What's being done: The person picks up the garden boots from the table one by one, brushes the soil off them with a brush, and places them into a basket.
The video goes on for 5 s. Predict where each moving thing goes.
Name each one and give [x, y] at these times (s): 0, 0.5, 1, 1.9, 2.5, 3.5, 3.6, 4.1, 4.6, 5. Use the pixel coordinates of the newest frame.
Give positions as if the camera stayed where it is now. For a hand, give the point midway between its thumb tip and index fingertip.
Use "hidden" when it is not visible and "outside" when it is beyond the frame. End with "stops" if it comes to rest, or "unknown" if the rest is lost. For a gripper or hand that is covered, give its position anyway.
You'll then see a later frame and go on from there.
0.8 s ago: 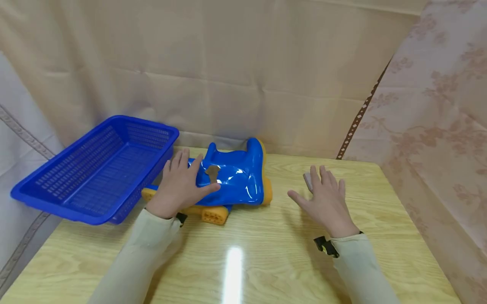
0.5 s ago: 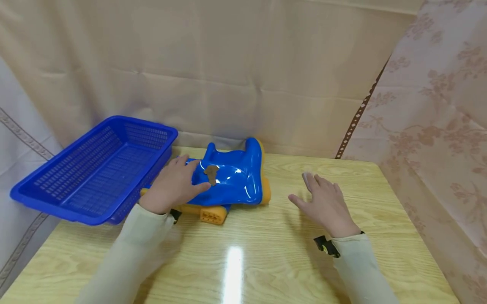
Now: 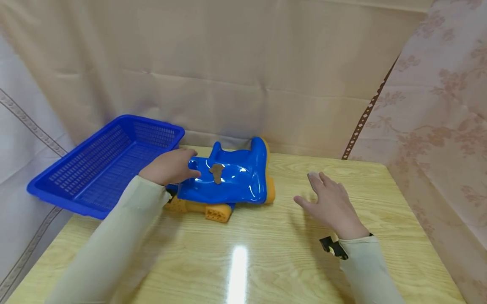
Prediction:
blue rubber boot with yellow sole: [236, 177] [236, 177] [236, 177] [237, 176] [238, 176] [255, 176] [257, 175] [272, 170] [276, 174] [282, 174]
left hand: [200, 164] [190, 162] [188, 161] [190, 158] [196, 153] [220, 145] [224, 145] [252, 134] [264, 143] [270, 159]

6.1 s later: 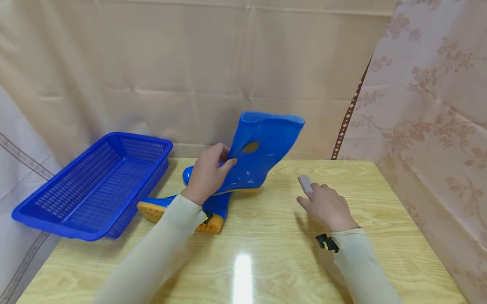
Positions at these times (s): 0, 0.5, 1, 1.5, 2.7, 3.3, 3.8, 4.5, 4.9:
pink scrubbing brush: [307, 188] [307, 188] [303, 189] [299, 191] [260, 142] [244, 151] [246, 148] [243, 157] [244, 155]
left hand: [236, 157] [231, 166] stops
right hand: [306, 192] [315, 202] [319, 203] [317, 208] [294, 160] [279, 165] [279, 161] [274, 168] [272, 170]

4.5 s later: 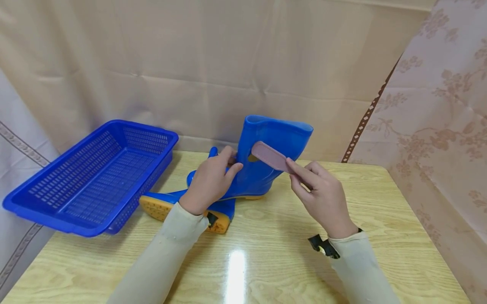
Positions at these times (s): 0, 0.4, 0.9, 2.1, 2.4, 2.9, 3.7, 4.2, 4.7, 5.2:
pink scrubbing brush: [280, 162] [279, 161] [274, 169] [274, 166] [277, 167] [275, 166] [277, 170] [271, 169] [276, 168] [276, 170]
right hand: [290, 170] [289, 172] [284, 176] [285, 176] [287, 175] [286, 175] [286, 176] [282, 176] [285, 175] [286, 175]

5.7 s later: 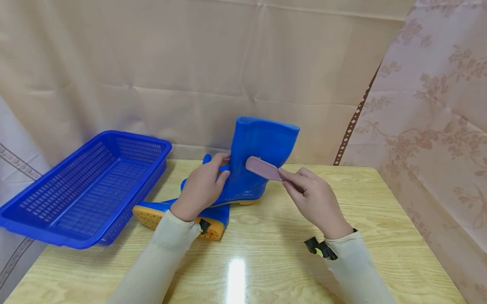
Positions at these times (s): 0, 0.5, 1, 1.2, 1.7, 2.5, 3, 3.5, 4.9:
pink scrubbing brush: [273, 173] [272, 172] [275, 174] [272, 173] [276, 177] [275, 178] [277, 180] [285, 185] [277, 178]
right hand: [281, 177] [280, 176] [282, 178] [280, 177] [282, 181] [282, 182] [284, 184] [294, 188] [285, 192]

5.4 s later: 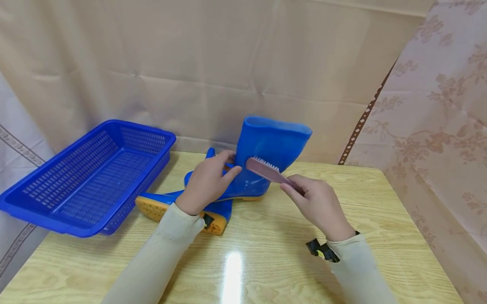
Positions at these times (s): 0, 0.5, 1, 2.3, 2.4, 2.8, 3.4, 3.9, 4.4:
blue rubber boot with yellow sole: [256, 165] [256, 165] [256, 164] [256, 167] [257, 167] [271, 169] [279, 168] [277, 173] [283, 166]
pink scrubbing brush: [275, 176] [280, 172] [288, 164] [303, 154] [306, 151] [342, 143] [327, 144] [298, 143] [298, 133]
left hand: [240, 162] [239, 162] [239, 161] [242, 162] [243, 159] [251, 158] [254, 153] [259, 160] [287, 200]
right hand: [282, 187] [291, 193] [293, 178] [305, 171] [310, 170] [333, 158] [326, 160] [307, 171] [303, 176]

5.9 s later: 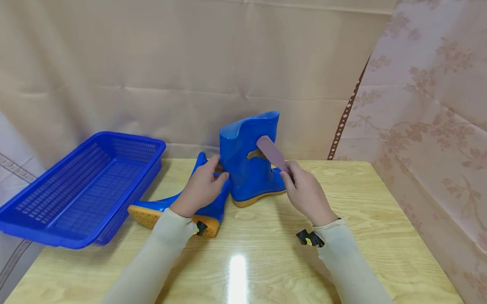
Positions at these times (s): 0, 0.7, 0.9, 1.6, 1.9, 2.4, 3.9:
pink scrubbing brush: [277, 158] [274, 157] [274, 156] [264, 162] [267, 165] [270, 166] [271, 170]
right hand: [282, 170] [282, 166] [282, 166] [272, 168] [274, 170] [277, 170] [279, 172]

